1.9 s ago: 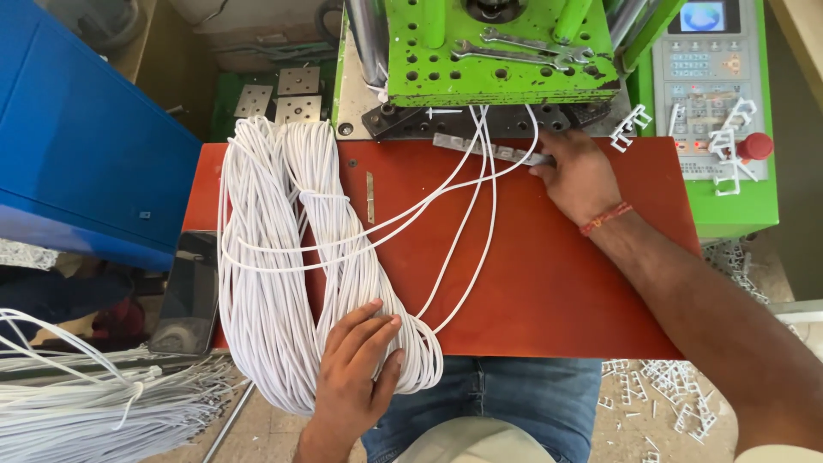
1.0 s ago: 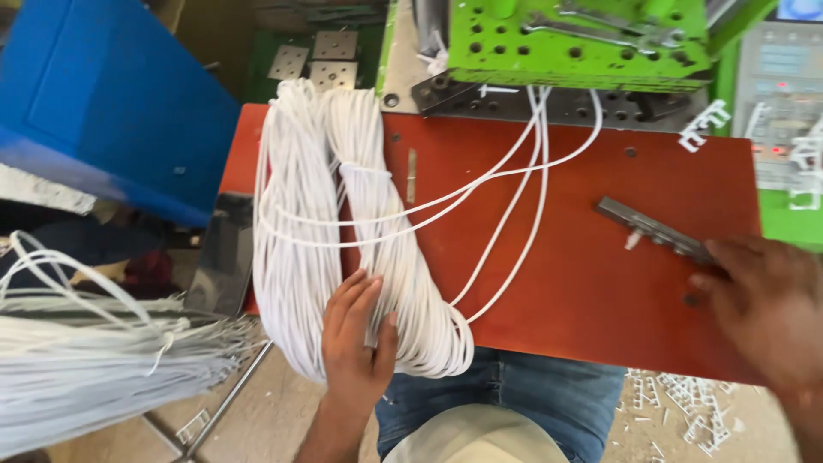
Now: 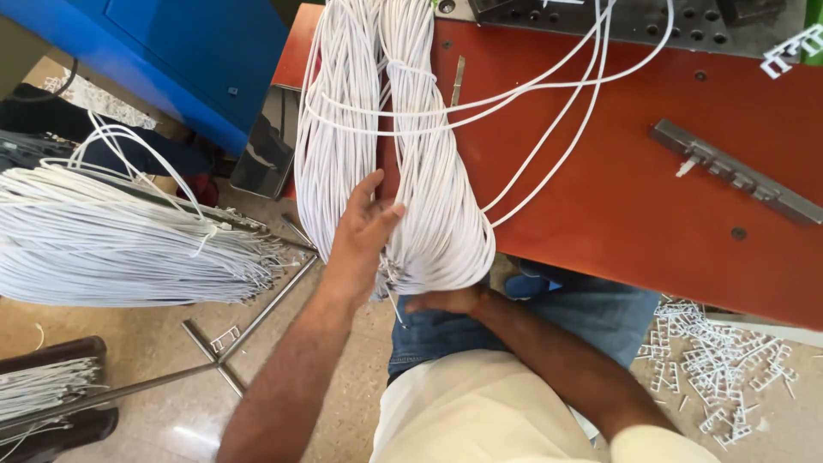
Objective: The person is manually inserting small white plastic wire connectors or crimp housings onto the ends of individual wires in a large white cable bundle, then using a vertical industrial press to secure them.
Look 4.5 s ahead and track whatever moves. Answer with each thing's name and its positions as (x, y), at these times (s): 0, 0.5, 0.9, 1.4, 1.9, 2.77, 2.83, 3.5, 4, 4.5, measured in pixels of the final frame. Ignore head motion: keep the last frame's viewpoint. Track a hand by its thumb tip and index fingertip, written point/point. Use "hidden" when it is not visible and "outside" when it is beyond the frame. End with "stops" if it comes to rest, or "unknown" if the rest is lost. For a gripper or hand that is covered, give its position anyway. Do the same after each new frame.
tied white cable bundle: (437, 193) (573, 197) (576, 198) (613, 184) (600, 186) (568, 161) (568, 161) (552, 150) (518, 159) (510, 158)
white cable bundle: (337, 135) (337, 135) (337, 135) (337, 143) (343, 140) (351, 120) (354, 119) (352, 96) stops
left hand: (399, 208)/(385, 177) (526, 335)/(527, 265) (498, 273)/(501, 221) (401, 260)/(380, 228) (376, 314)/(376, 299) (426, 149)/(432, 137) (435, 135)/(448, 105) (449, 38)/(455, 49) outside (449, 9)/(452, 8)
right hand: (410, 313)/(399, 264) (612, 293)/(566, 264) (637, 286)/(588, 284) (710, 278)/(667, 259) (732, 397)/(713, 369) (669, 298)/(638, 252) (635, 271)/(613, 229) (622, 119)/(620, 104) (624, 126)/(625, 108) (626, 120)/(627, 100)

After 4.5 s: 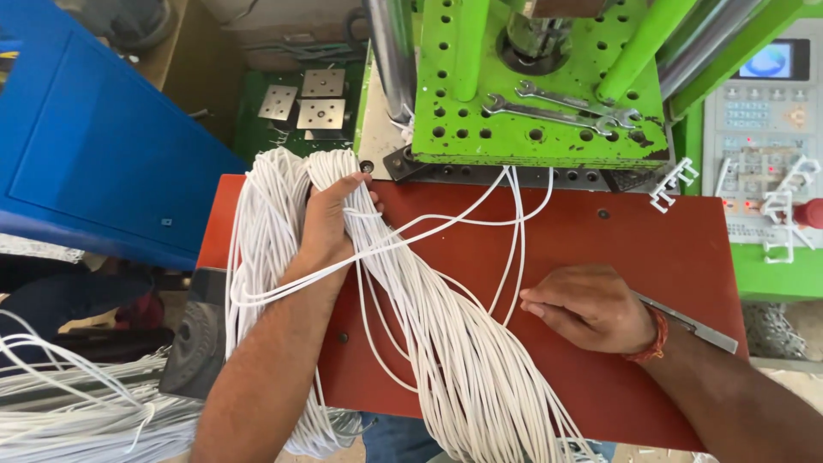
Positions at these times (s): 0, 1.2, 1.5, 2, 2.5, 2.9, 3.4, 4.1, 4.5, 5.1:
tied white cable bundle: (437, 315) (436, 329) (444, 341) (454, 343) stops
loose white cable strands: (469, 219) (469, 219) (469, 219) (469, 219) (497, 234) (510, 231) (514, 215) (514, 210) (515, 204) (542, 257)
left hand: (356, 178)/(359, 173) (360, 206)/(327, 180) (410, 329)/(392, 276) (483, 285)/(462, 223) (516, 237)/(494, 212) (539, 246)/(520, 205) (518, 213)/(506, 230) (512, 210)/(503, 234) (511, 212)/(501, 233) (523, 289)/(516, 283)
right hand: (532, 308)/(528, 294) (536, 290)/(530, 277) (542, 288)/(538, 275) (548, 280)/(545, 267) (561, 252)/(567, 220) (513, 314)/(529, 242) (546, 281)/(543, 259) (561, 257)/(559, 234) (576, 113)/(574, 95) (561, 118)/(562, 82)

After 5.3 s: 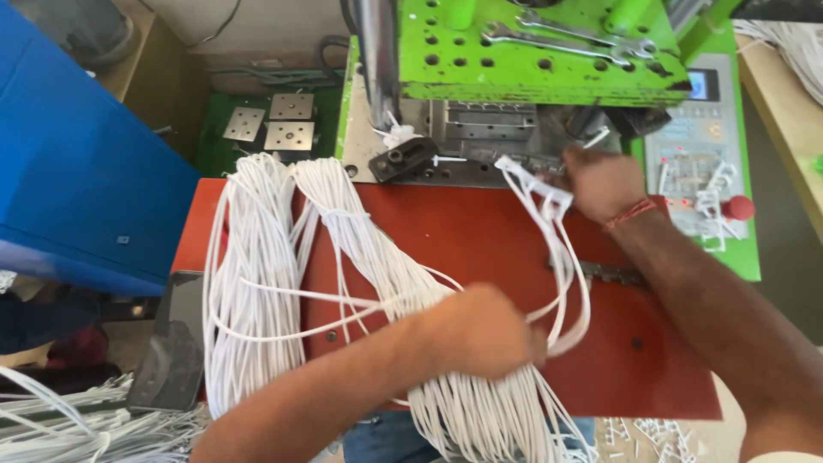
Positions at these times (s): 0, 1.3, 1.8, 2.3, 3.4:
tied white cable bundle: (418, 293) (418, 293) (418, 293) (418, 293) (458, 332)
notched metal fixture bar: (540, 163) (554, 180) stops
loose white cable strands: (566, 315) (608, 368) (668, 373) (681, 368) hidden
white plastic molding runner: (534, 184) (638, 228) (686, 299) outside hidden
right hand: (547, 176)/(570, 157) (630, 248)/(638, 199) (740, 294)/(772, 301) outside (524, 248)/(519, 213)

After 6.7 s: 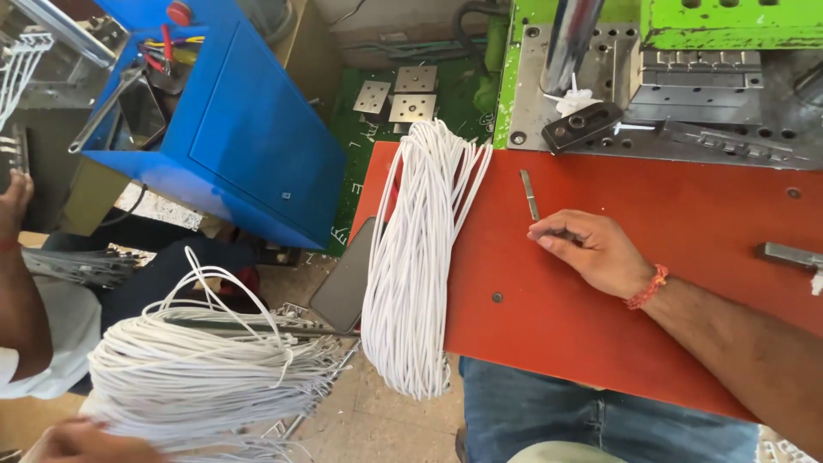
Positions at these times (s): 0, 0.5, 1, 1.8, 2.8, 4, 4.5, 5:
white cable bundle: (411, 257) (409, 244) (496, 295) (731, 271) (600, 302) (552, 291) stops
single white cable with connector: hidden hidden hidden hidden hidden (436, 207) (503, 174) (463, 224)
right hand: (542, 242)/(532, 236) (510, 327)/(493, 292) (561, 373)/(490, 353) outside/(714, 355) outside (538, 183)/(530, 169) (545, 159)/(534, 146) (515, 206)/(503, 196)

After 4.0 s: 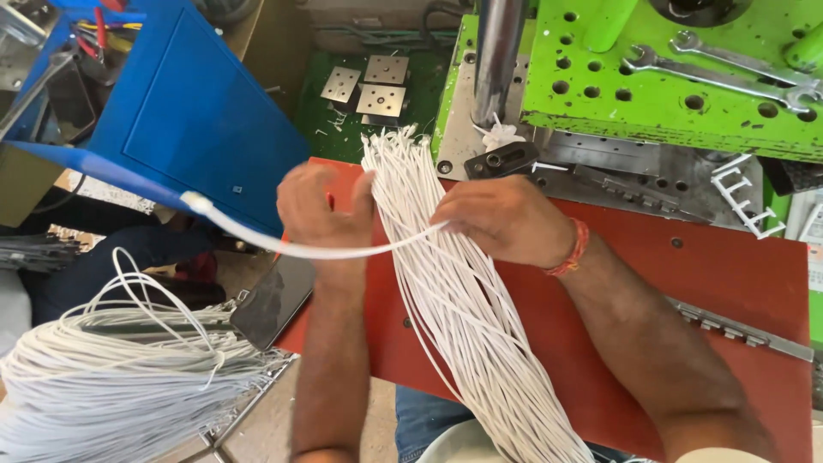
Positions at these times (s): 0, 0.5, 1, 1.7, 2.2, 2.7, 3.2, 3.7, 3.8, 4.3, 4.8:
white cable bundle: (469, 315) (469, 315) (469, 315) (469, 315) (469, 315) (469, 315) (485, 333) (484, 333) (481, 333) (488, 331) (491, 353)
single white cable with connector: (334, 252) (401, 227) (393, 245) (425, 235) (452, 226) (437, 228) (443, 221) (436, 205) (431, 206) (436, 220) (417, 199)
left hand: (377, 168)/(318, 173) (434, 358)/(410, 296) (399, 253)/(413, 249) (427, 230)/(412, 191) (409, 224)/(404, 207) (428, 205)/(421, 208) (425, 236)/(426, 231) (436, 199)/(431, 196) (438, 195)/(436, 190) (413, 211)/(425, 208) (395, 116)/(409, 138)
right hand: (445, 234)/(435, 220) (448, 214)/(434, 202) (445, 233)/(436, 220) (438, 244)/(427, 214) (503, 234)/(491, 216) (447, 241)/(450, 229) (445, 220)/(463, 207) (452, 218)/(452, 202) (458, 235)/(455, 215) (482, 248)/(480, 249) (472, 262)/(475, 267)

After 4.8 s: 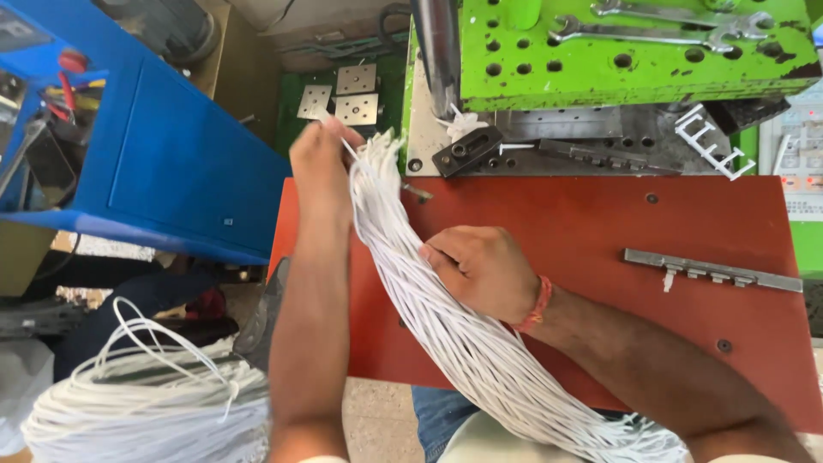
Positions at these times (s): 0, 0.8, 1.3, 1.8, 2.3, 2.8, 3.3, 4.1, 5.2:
white cable bundle: (460, 334) (440, 330) (432, 318) (423, 320) (423, 320) (423, 320) (423, 320) (451, 343) (515, 408)
single white cable with connector: (366, 199) (352, 184) (353, 187) (359, 185) (375, 180) (377, 190) (376, 199) (378, 183) (378, 183)
left hand: (333, 123)/(351, 142) (304, 126)/(320, 130) (306, 148)/(326, 150) (301, 150)/(319, 151) (312, 143)/(334, 146) (336, 116)/(350, 131) (328, 126)/(335, 140) (397, 255)/(402, 230) (529, 401)/(519, 336)
right hand: (426, 251)/(432, 255) (425, 247)/(422, 245) (389, 207)/(376, 202) (407, 223)/(400, 220) (391, 190)/(398, 197) (403, 229)/(426, 232) (428, 261)/(435, 259) (434, 315)/(449, 252) outside

